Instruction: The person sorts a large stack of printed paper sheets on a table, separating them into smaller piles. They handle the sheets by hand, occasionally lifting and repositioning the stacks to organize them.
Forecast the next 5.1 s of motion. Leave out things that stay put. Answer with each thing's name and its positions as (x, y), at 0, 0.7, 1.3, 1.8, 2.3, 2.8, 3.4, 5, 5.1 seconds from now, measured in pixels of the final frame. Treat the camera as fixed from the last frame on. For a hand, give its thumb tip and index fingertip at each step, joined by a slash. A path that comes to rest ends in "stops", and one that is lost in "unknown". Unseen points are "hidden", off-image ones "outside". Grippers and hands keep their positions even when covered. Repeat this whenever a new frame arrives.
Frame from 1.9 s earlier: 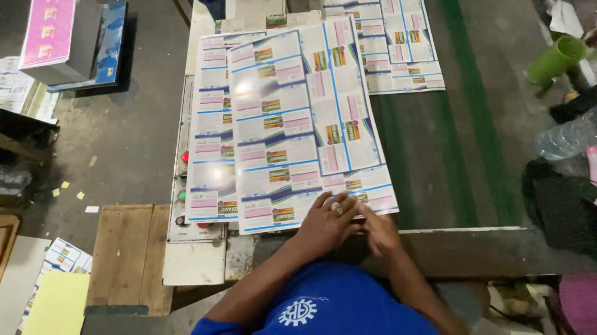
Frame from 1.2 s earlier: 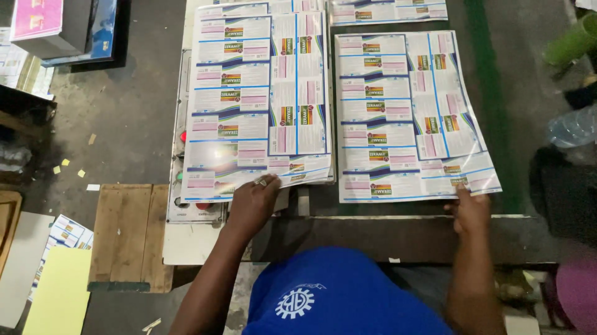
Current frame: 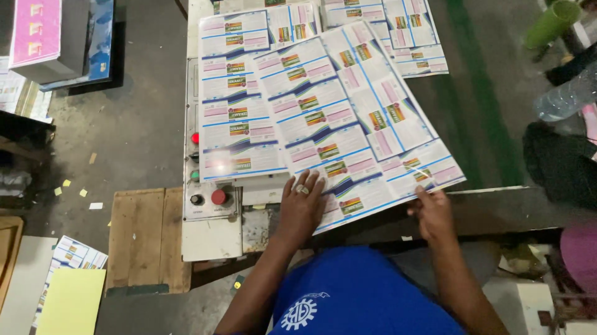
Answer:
printed label sheet: (347, 126) (422, 130) (393, 45) (393, 45) (393, 45) (393, 45) hidden hidden hidden
printed label sheet: hidden (272, 103) (275, 86) (287, 87) (292, 100) (310, 134) (320, 141) (273, 98) (301, 49)
printed label sheet: hidden hidden hidden hidden hidden hidden (406, 172) outside outside
left hand: (324, 201)/(323, 182) (293, 189)/(283, 167) (282, 165)/(284, 160) (312, 180)/(316, 169) (304, 174)/(303, 159) (380, 202)/(369, 168) (366, 185)/(361, 181) (298, 156)/(291, 147) (331, 143)/(330, 129)
right hand: (417, 188)/(415, 185) (472, 201)/(471, 191) (431, 159)/(429, 149) (335, 187)/(329, 175) (359, 168)/(353, 166) (374, 179)/(372, 177) (377, 185)/(371, 174) (398, 24)/(412, 12) (391, 50)/(394, 37)

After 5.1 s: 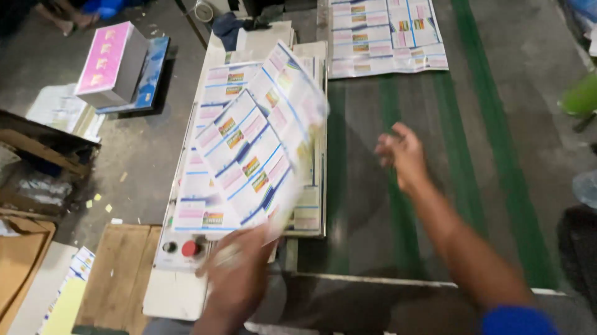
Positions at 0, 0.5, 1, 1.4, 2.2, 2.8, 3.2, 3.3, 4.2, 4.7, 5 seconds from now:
printed label sheet: (261, 144) (358, 183) (397, 128) (394, 91) (359, 37) (359, 37) (359, 37) (359, 37) hidden hidden hidden
printed label sheet: hidden (234, 175) (234, 175) (257, 164) (299, 169) (412, 152) (396, 104) (397, 96) (396, 121) hidden hidden
printed label sheet: hidden hidden hidden hidden hidden (260, 154) (256, 155) (258, 154) (278, 160) (389, 176) (419, 161)
left hand: (267, 249)/(270, 233) (377, 295)/(385, 268) (266, 252)/(261, 224) (254, 244)/(261, 237) (313, 236)/(318, 225) (258, 246)/(259, 223) (251, 241)/(252, 236) (253, 241)/(250, 238) (285, 245)/(284, 237) (271, 263)/(263, 233) (198, 240)/(182, 228)
right hand: (389, 141)/(397, 127) (419, 247)/(418, 236) (438, 179)/(437, 172) (429, 130)/(427, 127) (346, 228)/(335, 218) (442, 210)/(444, 203) (423, 147)/(423, 142) (421, 135)/(421, 130) (321, 249)/(312, 234) (436, 254)/(439, 245) (453, 235)/(456, 229)

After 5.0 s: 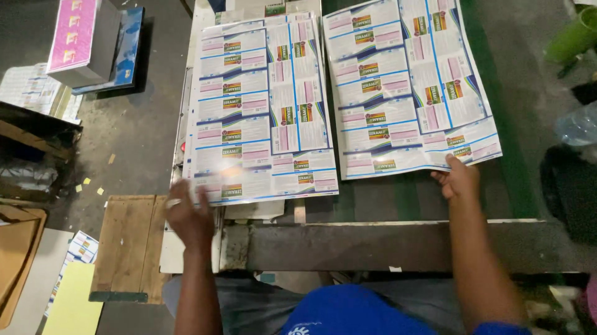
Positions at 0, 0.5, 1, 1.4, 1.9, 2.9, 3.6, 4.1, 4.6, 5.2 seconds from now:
stack of printed sheets: (263, 107) (263, 107) (263, 107) (263, 107) (267, 129) (277, 124) (273, 114) (274, 94) (260, 92) (245, 70)
printed label sheet: (410, 86) (379, 29) outside stops
black control knob: (178, 208) (177, 205) (177, 213) (187, 197) stops
left hand: (205, 193)/(186, 183) (171, 207)/(169, 208) (171, 211)/(161, 212) (172, 200)/(162, 199) (213, 171)/(192, 166) (217, 155)/(205, 159) (202, 142)/(208, 159) (187, 146)/(223, 165) (175, 143)/(191, 137) (239, 114)/(204, 99)
right hand: (448, 154)/(450, 149) (409, 68)/(407, 64) (402, 73)/(417, 72) (364, 159)/(372, 135) (317, 171)/(319, 156) (326, 176)/(330, 159) (357, 184)/(360, 173) (383, 118)/(358, 134) (343, 88)/(334, 84) (283, 97)/(291, 79)

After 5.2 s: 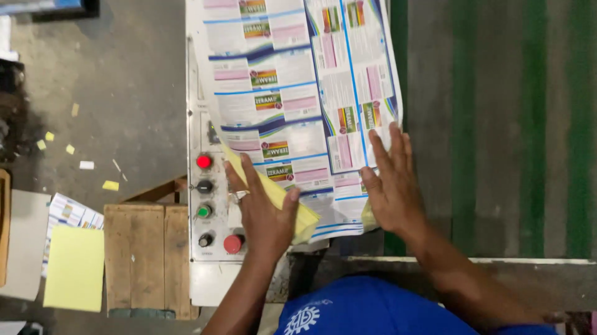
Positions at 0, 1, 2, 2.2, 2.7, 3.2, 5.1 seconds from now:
stack of printed sheets: (303, 107) (324, 112) (325, 122) (330, 126) (331, 119) (334, 131) (308, 144)
left hand: (297, 190)/(239, 156) outside/(204, 25) (275, 25)/outside (259, 34)/outside (225, 8)/(217, 11) (246, 28)/(233, 10) (33, 257)/outside
right hand: (366, 171)/(375, 134) outside (297, 12)/outside (322, 1)/outside outside outside unknown

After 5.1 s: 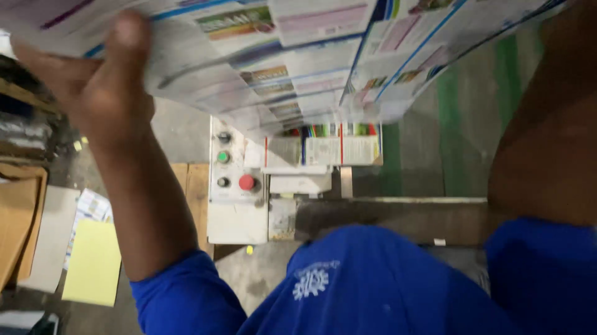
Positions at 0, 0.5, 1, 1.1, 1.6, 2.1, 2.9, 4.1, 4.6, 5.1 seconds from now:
stack of printed sheets: (317, 56) (316, 49) (305, 21) (308, 19) (343, 35) (329, 69) (320, 46) (309, 42) (313, 47) (376, 25)
left hand: (167, 43)/(138, 18) (220, 78)/(204, 51) (207, 60)/(194, 46) (206, 64)/(193, 52) (242, 120)/(227, 105) (227, 105)/(218, 91) (219, 88)/(212, 66) (223, 22)/(224, 32) (226, 34)/(213, 56) (324, 166)/(312, 118)

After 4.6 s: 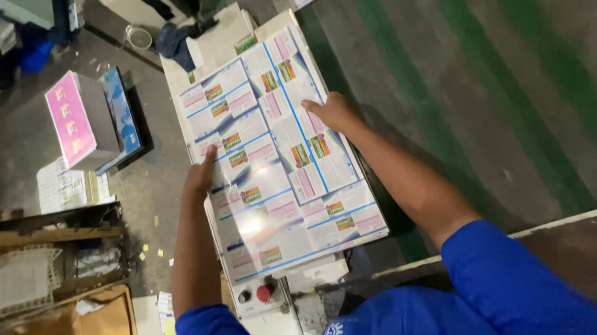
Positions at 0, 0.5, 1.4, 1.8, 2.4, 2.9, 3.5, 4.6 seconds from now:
stack of printed sheets: (278, 154) (302, 177) outside stops
printed label sheet: hidden (300, 173) (378, 324) (508, 270) (478, 185) (463, 170) (455, 157) (455, 157)
left hand: (209, 149)/(209, 166) (338, 259)/(306, 220) (396, 283)/(394, 264) (251, 304)/(238, 306) (252, 301)/(244, 303) (252, 298)/(241, 304) (253, 298)/(243, 305) (250, 297)/(237, 302)
right hand: (304, 106)/(324, 110) (314, 103)/(337, 96) (415, 251)/(403, 235) (534, 193)/(534, 187) (510, 143)/(506, 140) (490, 126)/(487, 122) (503, 219)/(508, 197) (495, 241)/(488, 225)

